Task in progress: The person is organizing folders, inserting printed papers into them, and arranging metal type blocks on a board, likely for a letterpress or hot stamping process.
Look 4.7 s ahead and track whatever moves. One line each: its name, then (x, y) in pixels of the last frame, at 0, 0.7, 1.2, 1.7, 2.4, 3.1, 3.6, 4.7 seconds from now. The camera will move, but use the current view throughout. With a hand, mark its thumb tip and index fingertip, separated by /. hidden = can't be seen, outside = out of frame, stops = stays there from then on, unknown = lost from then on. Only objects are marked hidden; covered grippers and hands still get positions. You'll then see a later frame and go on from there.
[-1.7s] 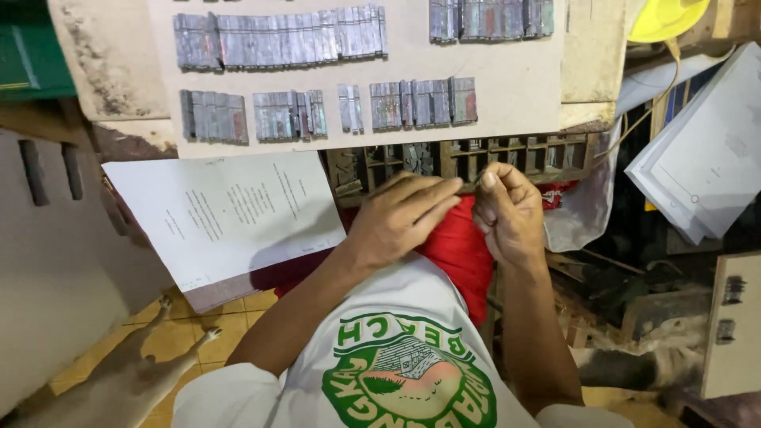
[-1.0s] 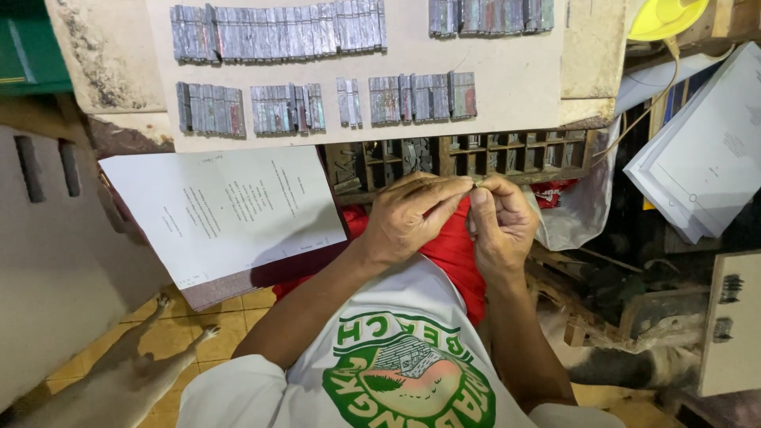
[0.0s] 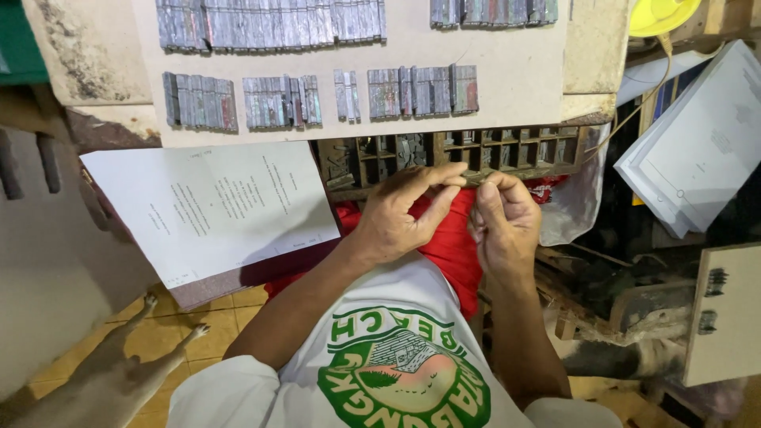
small metal type piece: (472, 178) (474, 192) (498, 9) hidden hidden hidden hidden hidden
left hand: (456, 189)/(469, 172) (458, 197)/(468, 190) (379, 178)/(371, 136) (250, 143)/(241, 124) (248, 145)/(240, 127) (251, 152)/(239, 132) stops
right hand: (484, 185)/(480, 184) (488, 199)/(483, 191) (691, 113)/(696, 113) unknown

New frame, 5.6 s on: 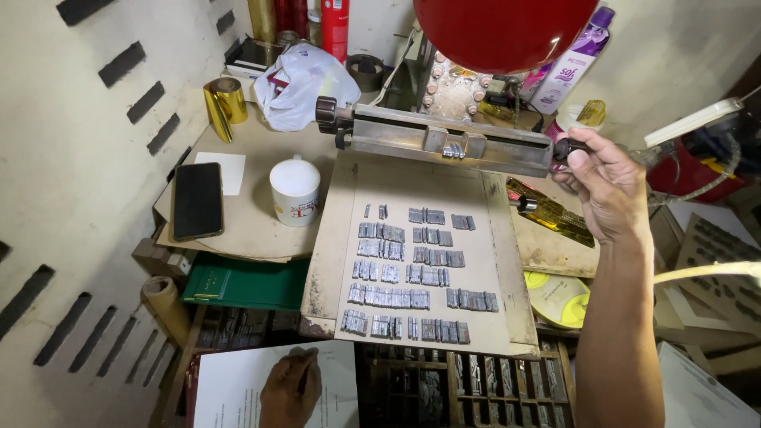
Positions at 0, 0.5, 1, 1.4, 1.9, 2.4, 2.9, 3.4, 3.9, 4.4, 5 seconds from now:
printed white paper sheet: (276, 388) (276, 388) (276, 388) (276, 388) (276, 388) (304, 412) (316, 427) (321, 424) (472, 396) (472, 382) (472, 382)
maroon folder: hidden hidden hidden hidden hidden hidden hidden hidden outside (293, 418) (282, 427)
stack of maroon folders: hidden hidden hidden hidden outside outside outside outside outside (269, 407) (290, 403)
left hand: (313, 367)/(311, 351) (310, 365)/(312, 352) (311, 366)/(314, 351) (310, 368)/(312, 352) (299, 370)/(301, 358) (294, 410)/(278, 385) (301, 420)/(289, 391) outside/(281, 394) (304, 427)/(288, 400) outside/(294, 404) outside
right hand: (574, 157)/(575, 131) (576, 154)/(571, 135) (565, 189)/(559, 179) (531, 216)/(520, 206) (560, 254)/(548, 253) outside outside outside outside outside outside

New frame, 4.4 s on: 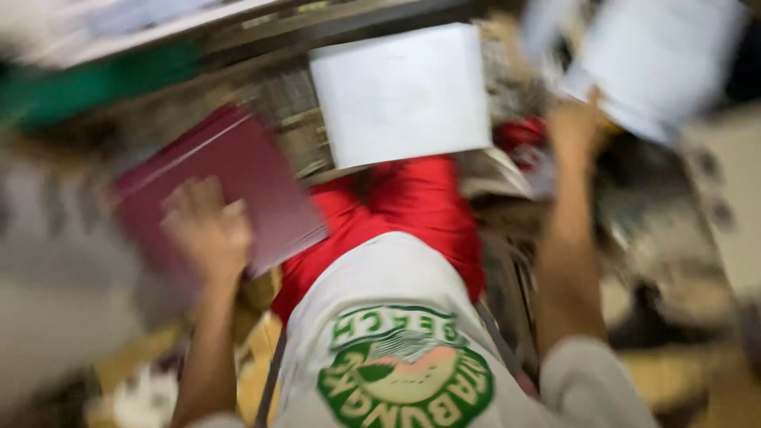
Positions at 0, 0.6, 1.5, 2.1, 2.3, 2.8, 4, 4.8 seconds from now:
maroon folder: (220, 196) (209, 210) (196, 221) (205, 225) (201, 230) (194, 228) (200, 228) (103, 284)
stack of maroon folders: (216, 200) (236, 193) (238, 202) (247, 205) (242, 204) (238, 203) (172, 203) (159, 208)
left hand: (236, 208)/(214, 185) (169, 257)/(158, 257) (160, 264)/(159, 251) (179, 275)/(170, 270) (163, 255)/(159, 259) (196, 271)/(191, 267) (248, 289)/(185, 259) (198, 315)/(165, 268)
right hand: (565, 103)/(596, 82) (284, 198)/(310, 197) (112, 39)/(111, 45) (301, 161)/(306, 162) (260, 212)/(286, 182) (257, 174)/(266, 151) (263, 123)/(275, 124) (146, 121)/(142, 123)

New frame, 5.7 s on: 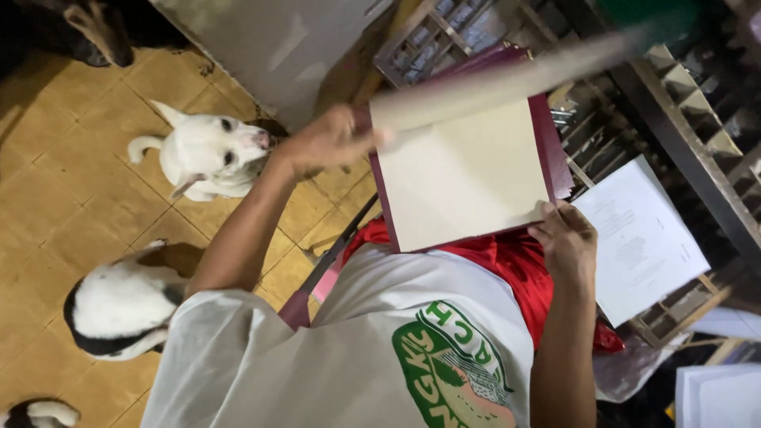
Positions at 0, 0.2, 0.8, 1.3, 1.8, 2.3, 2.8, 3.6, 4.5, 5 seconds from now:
maroon folder: (464, 166) (478, 183) (512, 162) (553, 193) (643, 264) (669, 267) (669, 267) (669, 267) hidden hidden
maroon folder: hidden hidden hidden (501, 132) (518, 155) (531, 160) (486, 141) (579, 192) (640, 245) (652, 241)
maroon folder: hidden hidden hidden hidden hidden hidden hidden (461, 96) (476, 142) (473, 142)
stack of maroon folders: (547, 131) (547, 131) (547, 131) (448, 120) (472, 146) (481, 149) (497, 217) (497, 217) (472, 140) (473, 140)
left hand: (400, 148)/(408, 137) (390, 234)/(432, 171) (436, 248)/(463, 162) (423, 165)/(417, 92) (415, 159)/(396, 108) (412, 167)/(401, 114) (374, 111)/(367, 128) (447, 240)/(482, 189) (398, 144)/(384, 111) (387, 152)/(377, 125)
right hand: (548, 205)/(550, 201) (598, 205)/(563, 191) (553, 210)/(549, 209) (593, 236)/(582, 230) (659, 259)/(665, 260) (537, 209)/(544, 200) (595, 200)/(573, 182) (581, 245)/(533, 225) (650, 292)/(679, 297) (538, 218)/(537, 204)

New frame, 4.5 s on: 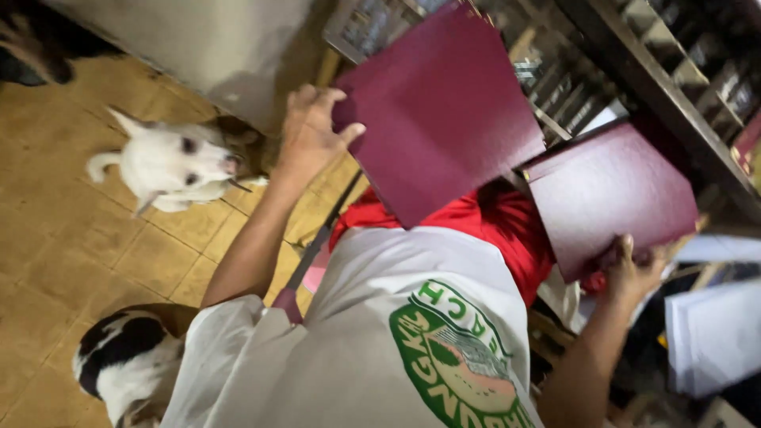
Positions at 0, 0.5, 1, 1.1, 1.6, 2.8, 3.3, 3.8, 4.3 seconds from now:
maroon folder: (438, 117) (434, 117) (427, 124) (413, 120) (477, 119) (638, 204) stops
maroon folder: hidden hidden hidden hidden hidden (448, 119) (434, 125) (425, 120) (517, 144)
stack of maroon folders: (432, 117) (430, 117) (464, 180) (464, 180) hidden (436, 117) (425, 102) (415, 89) (406, 76)
left hand: (360, 130)/(339, 97) (350, 140)/(335, 113) (328, 113)/(330, 129) (328, 91)/(297, 124) (371, 178)/(405, 127) (366, 138)/(354, 98) (342, 102)/(353, 100) (347, 101)/(349, 93) (422, 230)/(449, 179)
right hand: (628, 239)/(656, 239) (511, 184)/(509, 169) (541, 169)/(527, 137) (527, 175)/(522, 169) (546, 178)/(501, 197) (495, 187)/(490, 187) (546, 169)/(525, 145) (516, 183)/(489, 182) (500, 185)/(500, 179)

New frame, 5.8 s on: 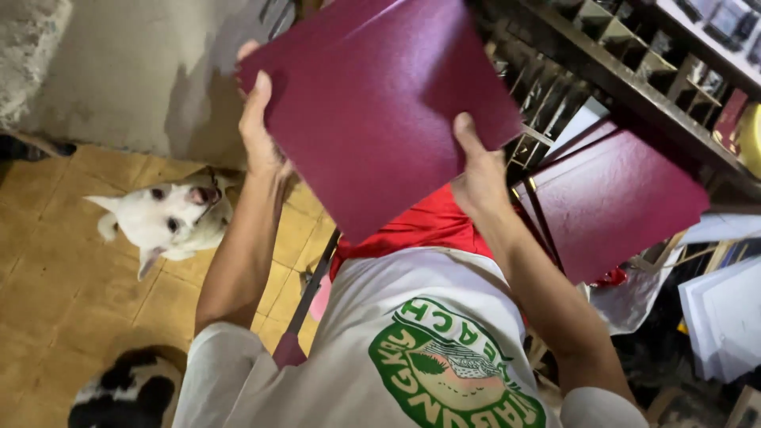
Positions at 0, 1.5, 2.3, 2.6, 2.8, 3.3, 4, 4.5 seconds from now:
maroon folder: (616, 200) (615, 205) (592, 193) (568, 153) (527, 130) (499, 118) stops
stack of maroon folders: (380, 107) outside outside stops
left hand: (266, 77)/(260, 49) outside (529, 189)/(519, 176) (508, 129)/(471, 119) (458, 108)/(440, 88) (415, 75)/(408, 47) outside outside
right hand: (465, 114)/(473, 99) (637, 247)/(634, 242) (560, 241)/(565, 215) (534, 209)/(519, 219) (584, 224)/(566, 218) (539, 207)/(532, 193) outside outside

